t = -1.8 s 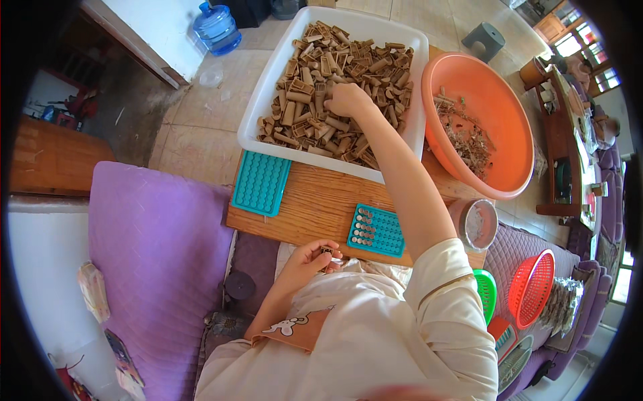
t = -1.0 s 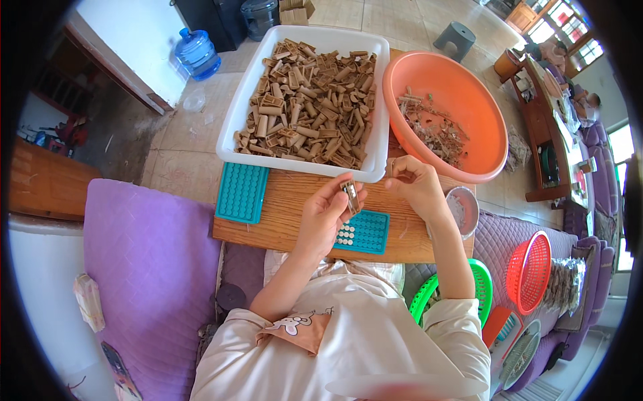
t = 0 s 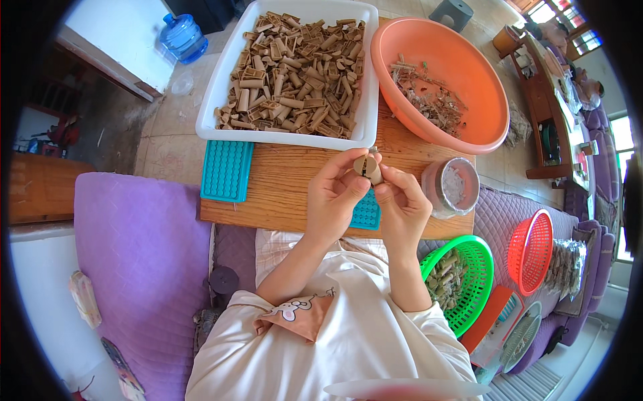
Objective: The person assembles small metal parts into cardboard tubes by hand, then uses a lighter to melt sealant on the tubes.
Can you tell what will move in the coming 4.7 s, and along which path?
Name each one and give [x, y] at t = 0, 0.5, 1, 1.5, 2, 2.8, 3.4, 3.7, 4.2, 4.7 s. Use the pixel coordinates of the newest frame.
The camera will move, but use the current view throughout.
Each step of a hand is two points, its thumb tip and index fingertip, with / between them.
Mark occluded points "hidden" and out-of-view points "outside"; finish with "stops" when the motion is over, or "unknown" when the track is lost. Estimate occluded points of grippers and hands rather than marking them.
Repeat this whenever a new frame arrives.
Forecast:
brown half-tube shell with LED stem: [361, 166] [365, 170] [367, 166] [372, 171] [406, 192] [330, 171] [314, 163] [349, 172] [395, 192] [412, 194]
brown half-tube cover: [373, 169] [368, 176] [368, 169] [375, 175] [407, 190] [331, 172] [316, 164] [350, 172] [396, 193] [414, 194]
small white plastic cap: hidden hidden hidden hidden hidden hidden hidden [465, 179] [467, 183] [422, 189]
left hand: [367, 180]/[363, 149] [379, 182]/[375, 160] [372, 169]/[378, 165] [357, 157]/[382, 159] [391, 199]/[398, 172] [313, 156]/[340, 168] [299, 157]/[321, 148] [339, 171]/[349, 155] [385, 177]/[400, 178] [405, 174]/[426, 187]
right hand: [373, 187]/[381, 171] [365, 188]/[374, 180] [359, 187]/[366, 170] [371, 193]/[376, 190] [409, 201]/[424, 189] [421, 234]/[416, 204] [451, 179]/[452, 177] [470, 183]/[466, 179] [480, 177]/[478, 172] [425, 186]/[425, 184]

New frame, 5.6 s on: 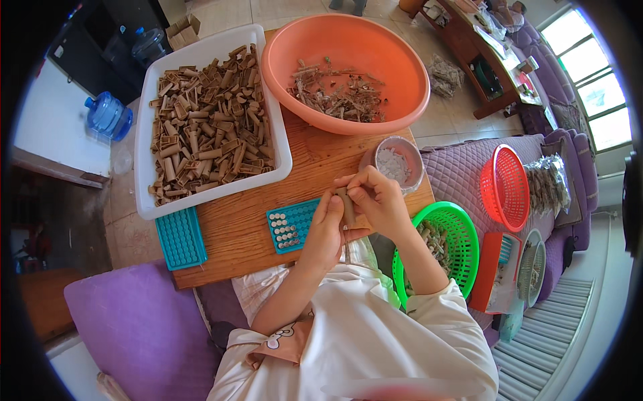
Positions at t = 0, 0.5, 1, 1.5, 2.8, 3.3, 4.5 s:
brown half-tube shell with LED stem: [345, 207] [343, 207] [358, 212] [369, 217] hidden hidden hidden
brown half-tube cover: [348, 207] [346, 207] [360, 213] [372, 216] hidden hidden hidden
small LED and wire assembly: hidden hidden hidden hidden hidden [389, 34] [315, 203]
left hand: [335, 192]/[351, 183] [334, 192]/[346, 182] [368, 215]/[356, 199] [386, 238]/[376, 192] [337, 254]/[337, 241] [347, 242]/[348, 228] [314, 213]/[309, 200]
right hand: [351, 188]/[354, 189] [349, 196]/[350, 197] [387, 197]/[372, 197] [378, 222]/[360, 208] [324, 65]/[332, 64] [387, 33]/[374, 32] [321, 207]/[318, 192]

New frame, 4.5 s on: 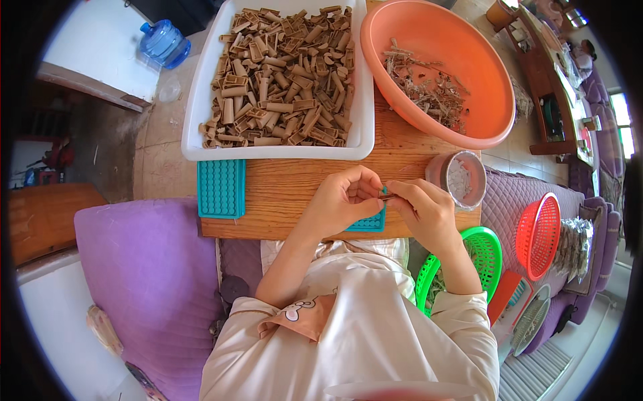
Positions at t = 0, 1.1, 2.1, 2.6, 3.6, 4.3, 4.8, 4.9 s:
small LED and wire assembly: [387, 196] [418, 156] [383, 199] [372, 194] [351, 194] [310, 206] [324, 212] [324, 215]
brown half-tube shell: hidden [358, 99] [374, 192] [369, 192] [350, 193] [310, 206] [326, 219] [325, 223]
silver button battery: hidden hidden hidden hidden hidden [345, 206] [328, 209] [329, 212]
left hand: [382, 206]/[381, 191] [354, 106]/[359, 94] [377, 206]/[377, 174] [369, 194]/[373, 174] [342, 188]/[355, 180] [308, 201]/[310, 188] [330, 218]/[331, 204] [327, 218]/[331, 207]
right hand: [392, 202]/[396, 187] [415, 166]/[424, 158] [387, 207]/[393, 207] [384, 208]/[386, 202] [372, 210]/[370, 181] [351, 207]/[349, 197] [336, 219]/[333, 213] [338, 223]/[334, 218]

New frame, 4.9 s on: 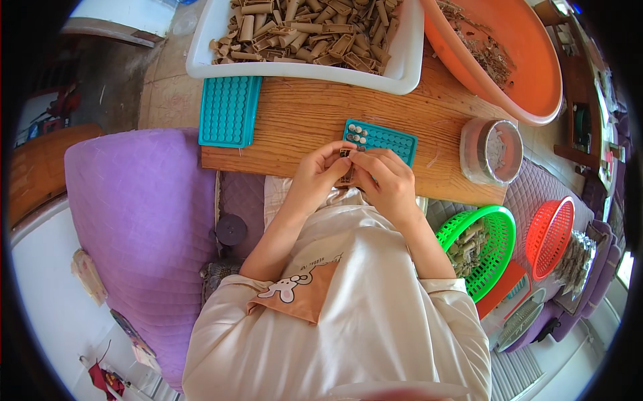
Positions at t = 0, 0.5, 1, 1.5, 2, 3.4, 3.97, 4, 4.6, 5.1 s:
small LED and wire assembly: [345, 154] [355, 167] [361, 168] [362, 169] hidden [360, 164] [340, 175] [341, 174] [352, 169] [341, 174]
brown half-tube shell: [345, 163] [355, 173] [361, 170] [362, 170] hidden [360, 168] [340, 178] [341, 177] [352, 173] [340, 177]
silver button battery: [353, 151] [358, 164] hidden hidden hidden hidden hidden hidden hidden hidden
left hand: [349, 158]/[354, 146] [357, 173]/[364, 156] [364, 183]/[363, 156] [364, 182]/[365, 156] [366, 157]/[381, 138] [362, 172]/[364, 152] [338, 170]/[347, 157] [339, 171]/[347, 158] [356, 175]/[364, 165] [339, 170]/[349, 160]
right hand: [361, 166]/[358, 158] [367, 170]/[371, 163] [368, 173]/[373, 160] [369, 169]/[374, 155] [406, 125]/[374, 115] [369, 171]/[372, 167] [373, 162]/[373, 151] [373, 162]/[373, 153] [373, 181]/[370, 173] [373, 167]/[374, 153]

